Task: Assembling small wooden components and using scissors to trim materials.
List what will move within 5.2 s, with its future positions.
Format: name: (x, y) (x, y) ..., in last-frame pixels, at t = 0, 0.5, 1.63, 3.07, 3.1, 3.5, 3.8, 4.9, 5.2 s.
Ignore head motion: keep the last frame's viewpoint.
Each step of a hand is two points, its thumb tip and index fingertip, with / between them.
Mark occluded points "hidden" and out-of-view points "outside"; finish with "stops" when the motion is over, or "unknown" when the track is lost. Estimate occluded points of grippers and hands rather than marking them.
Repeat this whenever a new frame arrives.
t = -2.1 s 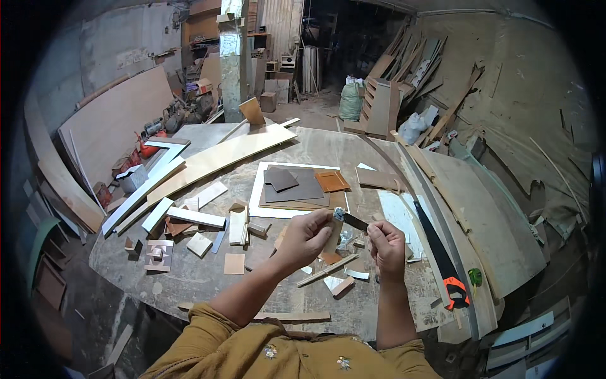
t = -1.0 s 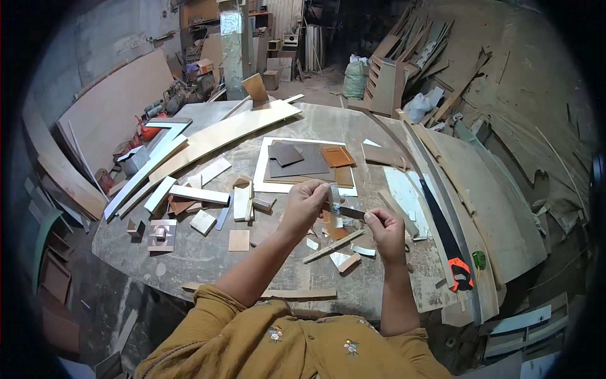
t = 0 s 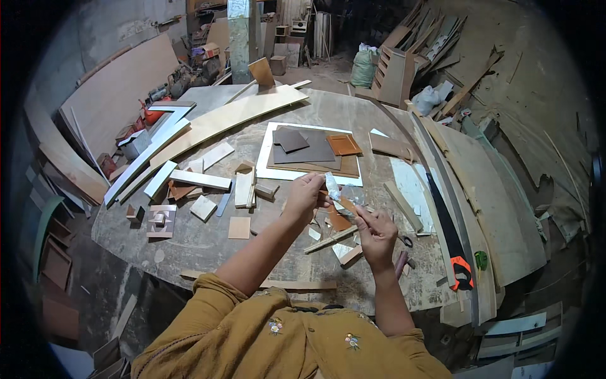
small pale wooden strip: (332, 187) (334, 193) (332, 198) (327, 227) stops
left hand: (323, 175)/(330, 182) (324, 175)/(333, 182) (323, 182)/(330, 187) (331, 213)/(331, 210) (331, 213)/(331, 210) (332, 214)/(330, 211) (333, 216)/(331, 214) (329, 220)/(327, 220) (329, 220)/(327, 220)
right hand: (359, 219)/(361, 208) (369, 219)/(367, 216) (363, 223)/(357, 226) (351, 205)/(352, 204) (352, 205)/(352, 205) (356, 205)/(355, 210) (358, 204)/(357, 209) (352, 207)/(353, 211) (351, 209)/(349, 214)

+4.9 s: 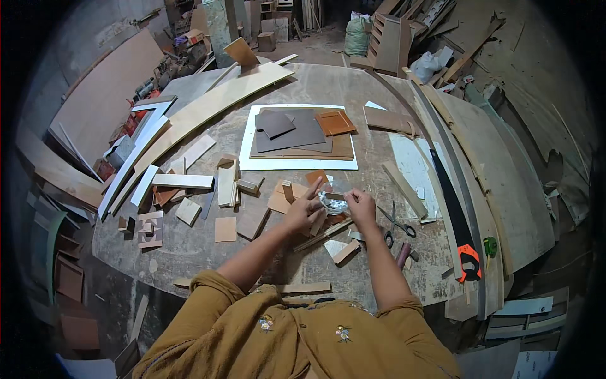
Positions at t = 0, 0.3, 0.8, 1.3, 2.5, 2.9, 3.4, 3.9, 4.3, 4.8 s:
small pale wooden strip: (318, 222) (320, 223) (322, 222) (322, 221) (321, 212) (327, 214) (326, 203) (309, 183) (321, 200) (322, 201)
thin brown glue spreader strip: (335, 196) (340, 200) (342, 200) (340, 198) (339, 216) (344, 208) (344, 214) (344, 221) (345, 211) (341, 218)
left hand: (322, 212)/(320, 211) (322, 212)/(320, 212) (324, 211)/(323, 210) (324, 210)/(321, 210) (316, 195)/(316, 207) (323, 194)/(320, 208) (317, 185)/(321, 198) (308, 180)/(314, 187) (312, 183)/(317, 195) (312, 184)/(318, 194)
right hand: (347, 195)/(349, 198) (347, 197)/(345, 202) (350, 197)/(348, 201) (350, 197)/(352, 201) (352, 219)/(348, 213) (358, 214)/(356, 205) (356, 219)/(353, 211) (358, 225)/(356, 218) (359, 215)/(354, 213) (357, 218)/(352, 229)

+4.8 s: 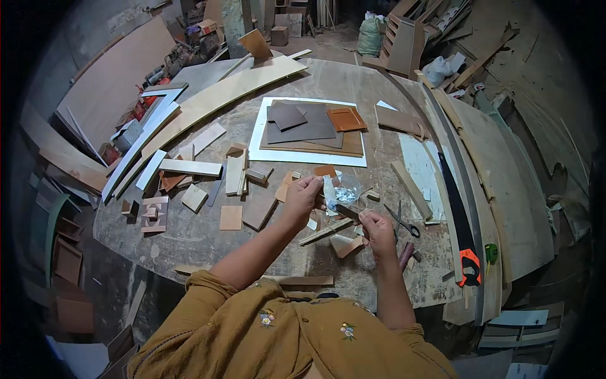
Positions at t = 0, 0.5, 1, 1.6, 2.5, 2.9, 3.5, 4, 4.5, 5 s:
small pale wooden strip: (329, 194) (328, 194) (330, 191) (331, 204) (332, 204) (330, 207) (321, 221) (331, 219) stops
thin brown glue spreader strip: (347, 212) (348, 216) (349, 215) (359, 208) (357, 204) (353, 208) (366, 192) (342, 187) (344, 190) (342, 193)
left hand: (320, 177)/(326, 187) (319, 180)/(326, 184) (321, 176)/(327, 184) (325, 185)/(328, 197) (321, 187)/(326, 198) (320, 189)/(323, 201) (320, 205)/(321, 212) (330, 206)/(331, 203) (330, 207)/(327, 210) (329, 207)/(326, 207)
right hand: (363, 213)/(358, 224) (362, 219)/(358, 224) (364, 217)/(358, 222) (376, 210)/(370, 218) (372, 205)/(366, 209) (368, 208)/(362, 213) (377, 194)/(377, 198) (351, 183)/(355, 187) (353, 188)/(355, 191) (351, 191)/(351, 194)

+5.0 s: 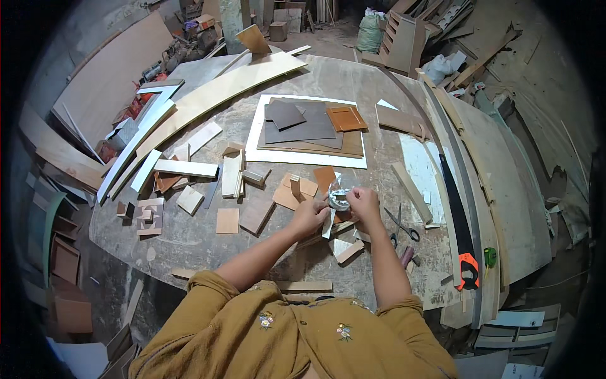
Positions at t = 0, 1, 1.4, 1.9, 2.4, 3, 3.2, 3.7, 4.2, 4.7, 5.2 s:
small pale wooden strip: (329, 223) (323, 214) (325, 204) (323, 193) (322, 192) (313, 185) (310, 190) (303, 184) (299, 173) (300, 169) (301, 179)
thin brown glue spreader strip: (342, 196) (352, 191) (340, 206) (345, 204) (347, 199) (353, 209) (357, 193) (367, 188) stops
left hand: (328, 209)/(325, 210) (319, 200)/(321, 202) (320, 188)/(321, 199) (313, 178)/(316, 187) (316, 179)/(314, 192) (308, 174)/(311, 185) (302, 176)/(308, 186) (291, 168)/(296, 183) (288, 159)/(293, 158) (292, 162)/(296, 162) (296, 172)/(299, 172)
right hand: (350, 193)/(351, 196) (363, 193)/(360, 196) (354, 211)/(352, 201) (359, 212)/(359, 203) (363, 208)/(361, 200) (370, 215)/(368, 208) (372, 199)/(371, 191) (317, 195)/(316, 193) (309, 182)/(307, 182) (311, 175)/(310, 175) (309, 186)/(309, 183)

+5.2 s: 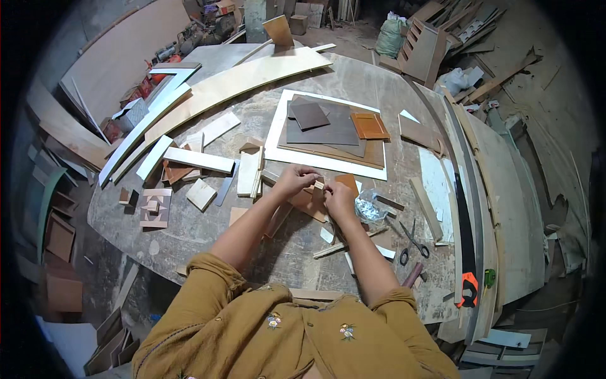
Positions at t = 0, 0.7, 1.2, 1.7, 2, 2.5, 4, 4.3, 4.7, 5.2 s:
left hand: (316, 176)/(318, 176) (314, 180)/(317, 179) (309, 193)/(319, 179) (313, 194)/(317, 185) (313, 193)/(316, 184) (311, 192)/(313, 185) (313, 195)/(316, 187) (321, 190)/(326, 181) stops
right hand: (327, 191)/(326, 188) (324, 195)/(320, 190) (324, 198)/(320, 193) (326, 202)/(323, 196) (323, 200)/(322, 187) (326, 198)/(322, 191) (319, 200)/(322, 194) (321, 199)/(323, 192) (325, 200)/(325, 194) (319, 197)/(319, 190)

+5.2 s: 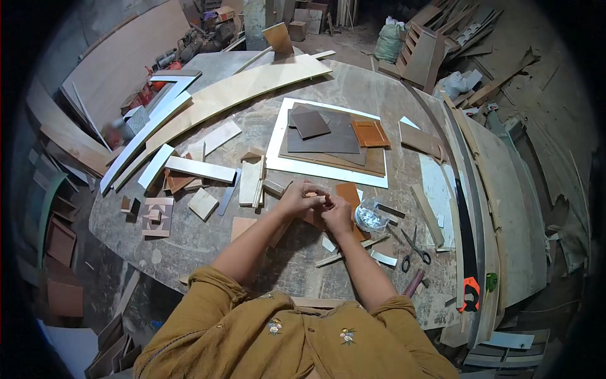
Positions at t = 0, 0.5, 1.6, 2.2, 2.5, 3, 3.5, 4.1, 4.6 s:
left hand: (322, 200)/(323, 195) (324, 200)/(325, 194) (321, 191)/(320, 195) (313, 192)/(320, 186) (317, 203)/(322, 196) (315, 201)/(318, 193) (316, 204)/(317, 194) (308, 202)/(314, 191) (309, 199)/(312, 186)
right hand: (322, 206)/(322, 199) (325, 206)/(330, 204) (322, 208)/(325, 204) (321, 209)/(324, 192) (322, 206)/(322, 194) (322, 208)/(324, 199) (320, 219)/(325, 200) (319, 210)/(324, 200) (318, 209)/(324, 205)

